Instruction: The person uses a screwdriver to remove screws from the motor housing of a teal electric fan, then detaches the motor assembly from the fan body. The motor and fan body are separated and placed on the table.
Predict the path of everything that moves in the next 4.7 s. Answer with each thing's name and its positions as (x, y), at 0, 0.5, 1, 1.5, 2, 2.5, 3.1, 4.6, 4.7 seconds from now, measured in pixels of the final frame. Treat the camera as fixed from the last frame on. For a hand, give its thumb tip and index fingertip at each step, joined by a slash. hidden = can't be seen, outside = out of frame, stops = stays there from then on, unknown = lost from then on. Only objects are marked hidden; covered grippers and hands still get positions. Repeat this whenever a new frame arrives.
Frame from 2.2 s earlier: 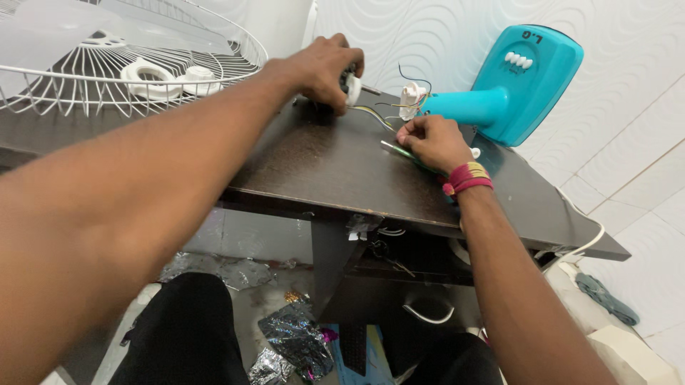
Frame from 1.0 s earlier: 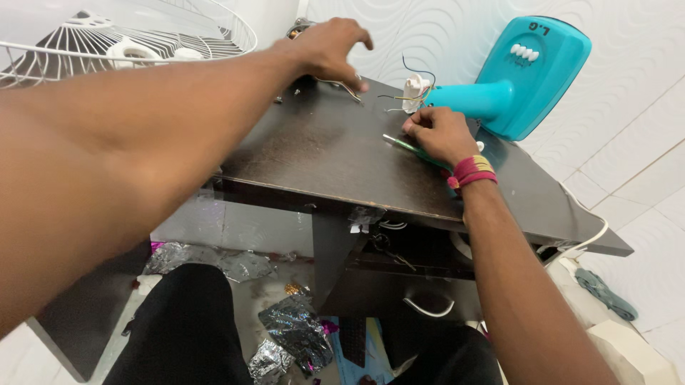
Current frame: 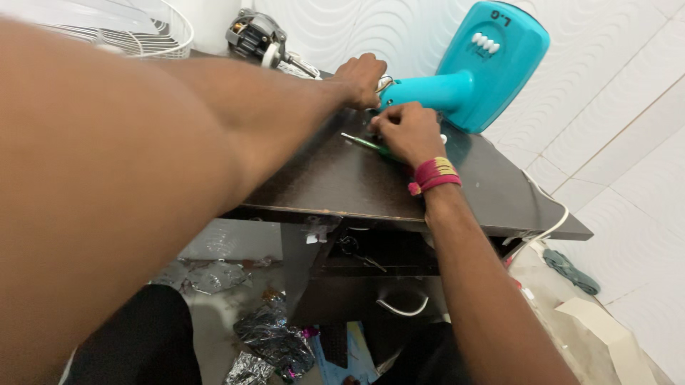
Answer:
teal fan stand with base: (474, 81) (500, 87) (491, 79) (478, 73) (475, 73) (497, 77) (527, 99) (488, 76) (490, 75)
small black capacitor: hidden hidden (458, 89) (353, 55) (338, 56) stops
left hand: (376, 107)/(377, 76) (382, 122)/(383, 84) (371, 115)/(370, 72) (378, 117)/(370, 76) (395, 84)/(378, 70) (386, 87)/(378, 73) (393, 77)/(377, 68) (387, 122)/(401, 50) (386, 120)/(402, 45)
right hand: (377, 120)/(376, 124) (466, 120)/(486, 109) (458, 98)/(478, 79) (361, 61)/(370, 50) (384, 59)/(376, 53) (445, 122)/(426, 88) (443, 103)/(447, 72) (434, 61)/(438, 44) (412, 68)/(434, 57)

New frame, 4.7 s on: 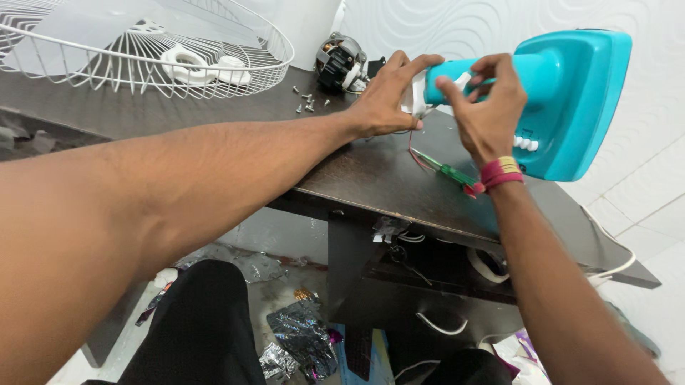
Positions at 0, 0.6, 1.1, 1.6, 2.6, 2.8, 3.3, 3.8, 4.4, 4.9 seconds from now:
white plastic wing knob: (460, 83) (464, 90) (459, 93) (453, 96) (459, 97) (455, 91) (454, 93) (458, 88) (458, 90) (468, 99)
left hand: (417, 130)/(440, 59) (427, 125)/(425, 69) (434, 95)/(437, 88) (433, 86)/(425, 102) (432, 86)/(424, 102) (431, 84)/(424, 101) (432, 85)/(426, 104) (433, 84)/(427, 101) (432, 85)/(426, 101) (429, 84)/(421, 102)
right hand: (448, 82)/(471, 73) (453, 79)/(468, 79) (455, 74)/(472, 99) (470, 93)/(471, 77) (444, 88)/(468, 92) (450, 100)/(469, 73) (448, 101)/(446, 83) (442, 95)/(465, 85) (443, 96)/(465, 86) (476, 103)/(464, 99)

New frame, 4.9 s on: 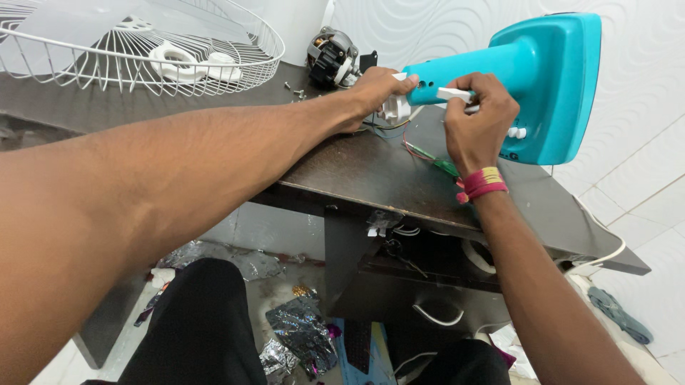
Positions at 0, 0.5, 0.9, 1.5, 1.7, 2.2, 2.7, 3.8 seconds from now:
teal fan stand with base: (522, 80) (517, 76) (512, 79) (514, 78) (510, 78) (514, 78) (531, 94) (511, 73)
green screwdriver: (440, 163) (440, 163) (440, 163) (440, 163) (440, 163) (440, 163) (462, 162) (441, 72)
white plastic wing knob: (454, 94) (442, 82) (343, 46) (289, 79) stops
left hand: (417, 80)/(409, 99) (410, 84)/(404, 92) (401, 94)/(402, 100) (392, 102)/(387, 105) (400, 93)/(393, 92) (410, 105)/(396, 80) (406, 132)/(427, 74) (406, 111)/(398, 73)
right hand: (463, 98)/(451, 94) (438, 91)/(439, 77) (347, 61)/(365, 50) (317, 51)/(323, 43) (340, 44)/(348, 39) (457, 124)/(465, 126) (482, 167)/(478, 167) (450, 62)/(463, 60)

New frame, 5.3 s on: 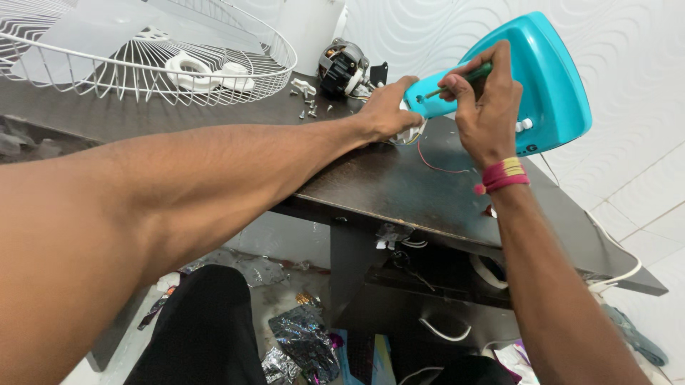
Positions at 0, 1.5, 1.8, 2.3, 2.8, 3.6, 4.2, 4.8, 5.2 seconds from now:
green screwdriver: (464, 79) (434, 88) (440, 87) (458, 70) (451, 70) (446, 69) (452, 70) stops
right hand: (451, 70)/(469, 69) (478, 36)/(472, 74) (474, 34)/(478, 72) (476, 34)/(475, 57) (457, 43)/(463, 45) (445, 71)/(466, 36) (463, 66)/(477, 34) (448, 69)/(471, 39) (453, 70)/(472, 47)

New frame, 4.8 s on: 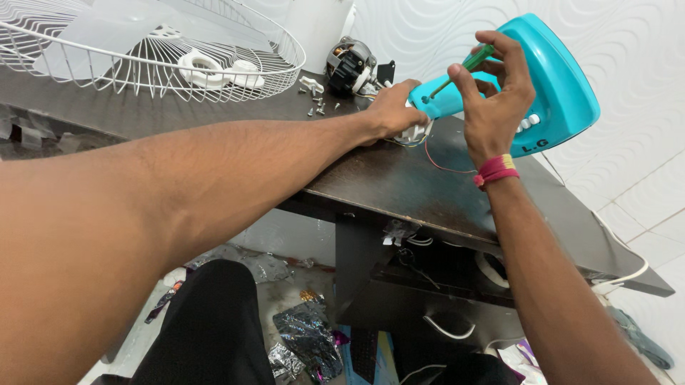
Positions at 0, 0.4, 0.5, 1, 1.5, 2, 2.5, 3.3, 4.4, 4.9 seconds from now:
green screwdriver: (464, 67) (465, 69) (465, 70) (470, 69) (466, 73) (469, 88) (466, 75) (468, 76) (464, 69) (466, 69)
right hand: (457, 68)/(480, 37) (461, 68)/(481, 46) (459, 65)/(482, 44) (462, 66)/(481, 41) (463, 70)/(483, 42) (459, 70)/(494, 51) (462, 77)/(484, 40) (466, 78)/(492, 40) (457, 74)/(480, 39) (469, 70)/(491, 25)

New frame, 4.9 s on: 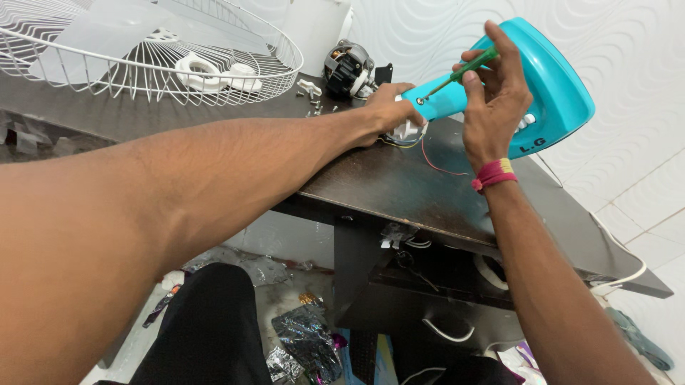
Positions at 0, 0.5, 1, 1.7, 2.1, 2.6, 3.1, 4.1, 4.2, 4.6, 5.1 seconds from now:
teal fan stand with base: (534, 90) (535, 90) (531, 89) (535, 89) (532, 87) (534, 88) (534, 90) (535, 89) (534, 89) (497, 84) (504, 97)
green screwdriver: (463, 72) (466, 75) (464, 75) (461, 70) (457, 71) (460, 73) (462, 73) (464, 73) (463, 74) (499, 77) (466, 107)
left hand: (419, 126)/(421, 98) (416, 127)/(420, 96) (418, 127)/(421, 93) (418, 127)/(417, 90) (418, 125)/(420, 97) (418, 127)/(420, 100) (418, 127)/(419, 99) (418, 128)/(418, 98) (419, 127)/(420, 98) (418, 127)/(417, 94) (419, 114)/(410, 115)
right hand: (466, 73)/(488, 29) (470, 76)/(493, 36) (467, 80)/(481, 43) (462, 71)/(489, 32) (454, 77)/(472, 46) (455, 76)/(483, 41) (464, 77)/(485, 41) (461, 73)/(484, 34) (455, 75)/(481, 37) (499, 80)/(518, 42) (448, 119)/(455, 102)

